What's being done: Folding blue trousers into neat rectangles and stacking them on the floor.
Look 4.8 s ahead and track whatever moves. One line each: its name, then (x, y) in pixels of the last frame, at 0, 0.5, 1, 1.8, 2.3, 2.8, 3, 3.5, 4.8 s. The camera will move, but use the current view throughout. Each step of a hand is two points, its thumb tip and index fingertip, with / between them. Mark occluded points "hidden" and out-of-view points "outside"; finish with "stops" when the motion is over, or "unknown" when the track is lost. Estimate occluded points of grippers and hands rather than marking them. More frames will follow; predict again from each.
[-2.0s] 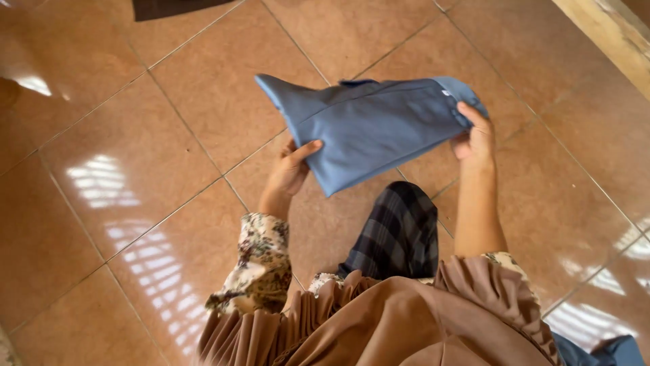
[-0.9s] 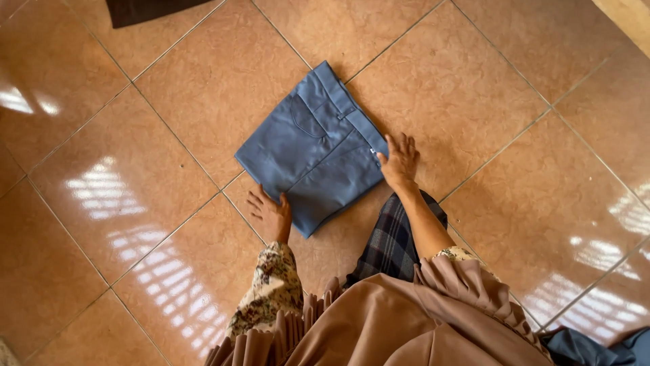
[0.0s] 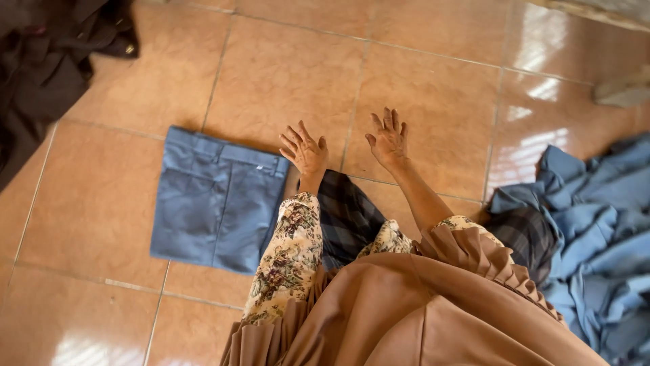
blue trousers: hidden outside outside outside outside (635, 341) outside outside (558, 240)
left hand: (322, 138)/(299, 122) (428, 154)/(419, 128) (552, 256)/(572, 230) (576, 289)/(577, 278) (584, 247)/(585, 239) (627, 265)/(635, 263) outside outside/(631, 239) (491, 75)/(492, 83)
right hand: (367, 136)/(373, 114) (478, 167)/(499, 153) (599, 313)/(642, 324) (625, 349)/outside (642, 319)/(644, 305) outside outside outside (510, 233)/(522, 218)

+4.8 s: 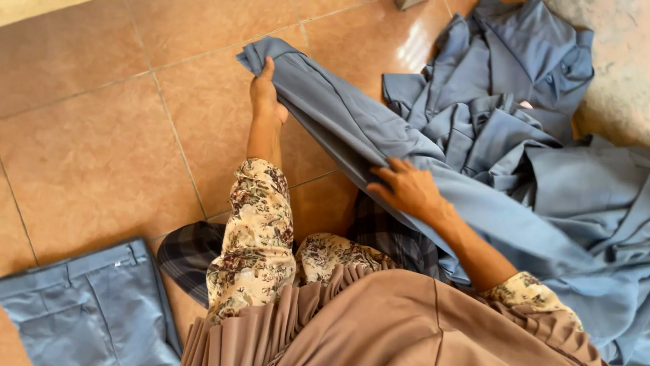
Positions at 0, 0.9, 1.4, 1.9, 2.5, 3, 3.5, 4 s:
blue trousers: (416, 168) (246, 97) (258, 158) (238, 168) (241, 156) (253, 158) (267, 164) (254, 155)
left hand: (266, 59)/(279, 64) (35, 104)/(62, 85) (55, 237)/(79, 238) (59, 223)/(57, 214) (234, 202)/(237, 180) (232, 205)/(232, 198) (307, 191)/(309, 214) (230, 158)/(236, 164)
right hand: (371, 188)/(376, 167) (304, 116)/(298, 104) (273, 178)/(267, 178) (271, 204)/(257, 200) (330, 186)/(309, 168) (324, 186)/(317, 181) (327, 189)/(328, 187) (293, 180)/(285, 168)

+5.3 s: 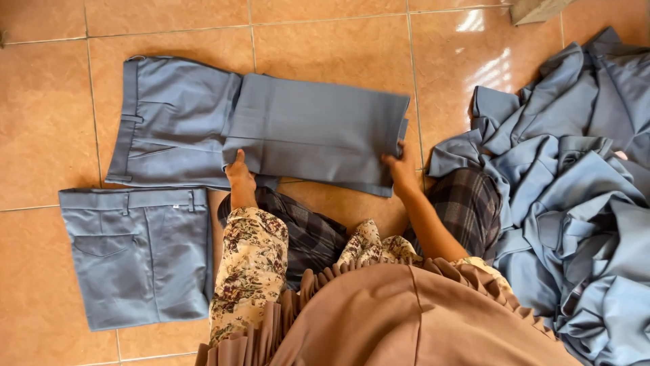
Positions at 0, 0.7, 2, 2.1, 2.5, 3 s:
blue trousers: (266, 127) (259, 130) (332, 130) (341, 126) (310, 132) (272, 134)
left hand: (239, 145)/(233, 156) (241, 143)/(232, 153) (358, 169)/(361, 177) (373, 173)/(372, 163) (410, 197)/(407, 180) (341, 185)/(338, 170)
right hand: (385, 155)/(395, 137) (389, 159)/(394, 155) (570, 92)/(588, 80) (572, 94)/(592, 81) (430, 93)/(448, 73) (398, 149)/(408, 136)

